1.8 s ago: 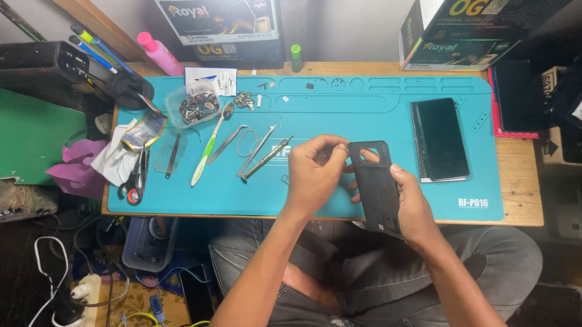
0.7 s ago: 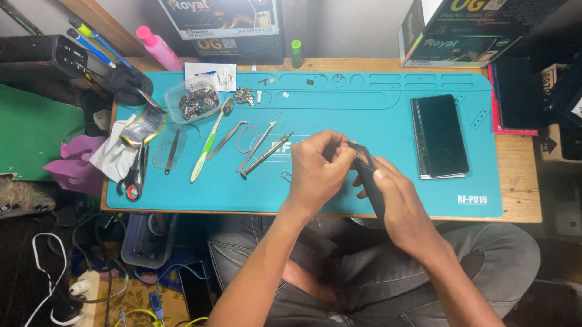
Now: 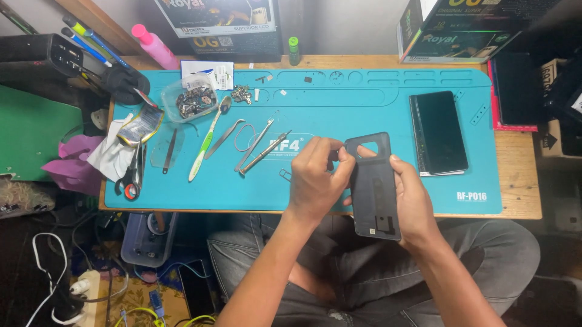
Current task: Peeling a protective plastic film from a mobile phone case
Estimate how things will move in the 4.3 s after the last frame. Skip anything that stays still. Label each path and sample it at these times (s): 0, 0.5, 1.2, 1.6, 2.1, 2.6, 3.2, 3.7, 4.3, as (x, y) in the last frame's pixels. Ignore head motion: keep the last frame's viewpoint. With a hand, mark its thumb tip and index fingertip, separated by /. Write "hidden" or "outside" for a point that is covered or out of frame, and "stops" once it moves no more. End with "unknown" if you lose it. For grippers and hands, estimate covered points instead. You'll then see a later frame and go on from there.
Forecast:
dark phone back cover case: (373, 187) (375, 183) (368, 183) (374, 182) (368, 181) (368, 175) (378, 180) (388, 183) (379, 186)
left hand: (340, 150)/(340, 154) (343, 148)/(351, 147) (336, 150)/(341, 153) (340, 149)/(348, 147) (341, 148)/(350, 146) (342, 143)/(348, 144) (345, 151)/(349, 154) (308, 149)/(310, 169) (351, 152)/(357, 154)
right hand: (389, 157)/(355, 151) (391, 154)/(357, 149) (376, 168)/(347, 154) (390, 156)/(354, 149) (381, 164)/(350, 150) (379, 161)/(350, 143) (389, 151)/(368, 138) (413, 153)/(375, 139) (397, 160)/(360, 147)

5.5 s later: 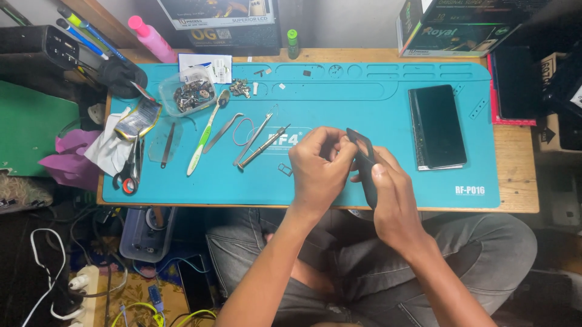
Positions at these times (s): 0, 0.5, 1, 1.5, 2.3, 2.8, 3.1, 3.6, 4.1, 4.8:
dark phone back cover case: (366, 171) (382, 175) (384, 172) (380, 170) (382, 171) (378, 170) (374, 173) (374, 174) (369, 173) (382, 170)
left hand: (341, 141)/(347, 142) (355, 148)/(362, 146) (347, 148)/(354, 145) (357, 153)/(362, 152) (327, 148)/(327, 158) (354, 154)/(357, 152) (349, 158)/(353, 161) (344, 152)/(350, 153) (348, 156)/(353, 159) (333, 149)/(341, 157)
right hand: (375, 162)/(339, 162) (407, 143)/(368, 135) (412, 147)/(375, 132) (390, 146)/(362, 134) (403, 147)/(369, 131) (402, 145)/(363, 132) (390, 145)/(359, 137) (385, 154)/(359, 136) (381, 155)/(344, 150) (406, 149)/(372, 131)

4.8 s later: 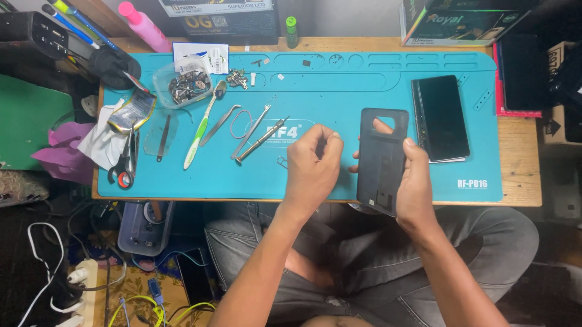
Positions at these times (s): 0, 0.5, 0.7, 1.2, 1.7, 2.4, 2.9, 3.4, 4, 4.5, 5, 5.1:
dark phone back cover case: (381, 162) (384, 157) (381, 159) (376, 159) (375, 159) (373, 157) (379, 154) (381, 153) (372, 155) stops
left hand: (332, 140)/(340, 148) (347, 144)/(355, 145) (352, 142)/(360, 145) (348, 147)/(356, 149) (349, 144)/(353, 145) (350, 142)/(354, 144) (352, 149)/(354, 152) (336, 141)/(338, 145) (344, 145)/(350, 142) stops
right hand: (406, 140)/(372, 121) (417, 134)/(379, 114) (410, 130)/(375, 114) (387, 135)/(353, 128) (388, 136)/(353, 138) (391, 143)/(361, 128) (398, 137)/(358, 123) (414, 126)/(360, 118) (401, 129)/(349, 117) (395, 126)/(349, 116) (405, 121)/(354, 115) (405, 123)/(354, 115)

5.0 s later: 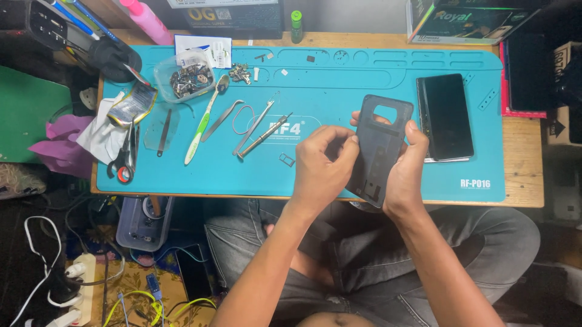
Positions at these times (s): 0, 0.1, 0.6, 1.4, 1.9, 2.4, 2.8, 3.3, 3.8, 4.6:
dark phone back cover case: (377, 151) (377, 152) (380, 149) (380, 146) (382, 144) (388, 140) (384, 143) (385, 140) (389, 136) (392, 134)
left hand: (350, 137)/(356, 140) (349, 140)/(355, 141) (348, 141)/(356, 136) (350, 142)/(362, 128) (347, 145)/(362, 131) (345, 137)/(352, 136) (353, 146)/(359, 149) (352, 144)/(363, 141) (353, 146)/(363, 146) (354, 147)/(368, 143)
right hand: (410, 121)/(358, 113) (410, 122)/(357, 114) (413, 119)/(357, 108) (421, 111)/(361, 102) (421, 112)/(362, 104) (427, 111)/(372, 100) (419, 114)/(359, 105) (423, 107)/(362, 101) (425, 104)/(364, 96) (432, 102)/(369, 93)

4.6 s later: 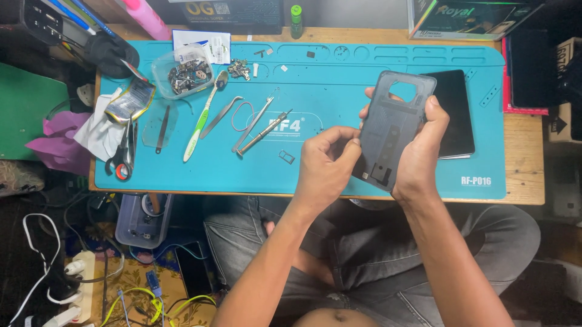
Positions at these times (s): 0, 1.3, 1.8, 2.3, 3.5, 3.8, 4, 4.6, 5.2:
dark phone back cover case: (391, 132) (388, 136) (389, 130) (393, 128) (392, 128) (396, 127) (393, 129) (392, 140) (391, 147)
left hand: (353, 145)/(367, 141) (353, 144)/(354, 145) (355, 144)/(363, 149) (350, 149)/(363, 145) (350, 151)/(367, 144) (356, 150)/(368, 140) (351, 151)/(357, 142) (332, 126)/(336, 127) (368, 120)/(375, 119)
right hand: (432, 99)/(368, 91) (420, 101)/(361, 100) (428, 95)/(365, 90) (436, 97)/(369, 87) (435, 94)/(371, 86) (437, 94)/(373, 85) (436, 96)/(374, 86) (429, 105)/(371, 101) (421, 113)/(378, 108)

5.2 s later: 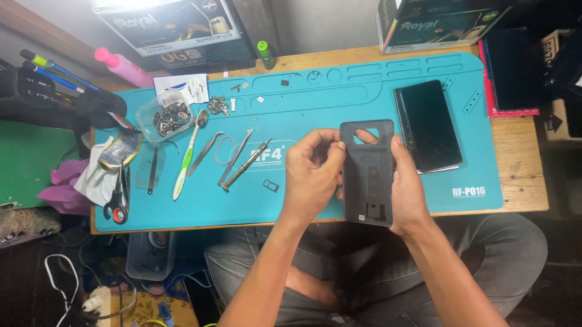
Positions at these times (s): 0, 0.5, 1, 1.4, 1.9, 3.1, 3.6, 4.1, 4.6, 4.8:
dark phone back cover case: (368, 173) (359, 175) (354, 175) (358, 171) (349, 175) (352, 173) (347, 175) (356, 170) (345, 174) (345, 173)
left hand: (341, 149)/(348, 147) (333, 150)/(345, 146) (329, 139)/(336, 147) (332, 141)/(342, 136) (324, 145)/(337, 143) (322, 146)/(338, 143) (316, 144)/(324, 148) (314, 146)/(320, 150) (321, 152)/(330, 150) (321, 154)/(331, 150)
right hand: (393, 138)/(354, 132) (371, 143)/(345, 131) (376, 144)/(341, 133) (385, 137)/(344, 126) (365, 146)/(325, 140) (371, 140)/(339, 132) (359, 148)/(327, 144) (374, 139)/(344, 130) (357, 149)/(332, 135) (356, 147)/(331, 134)

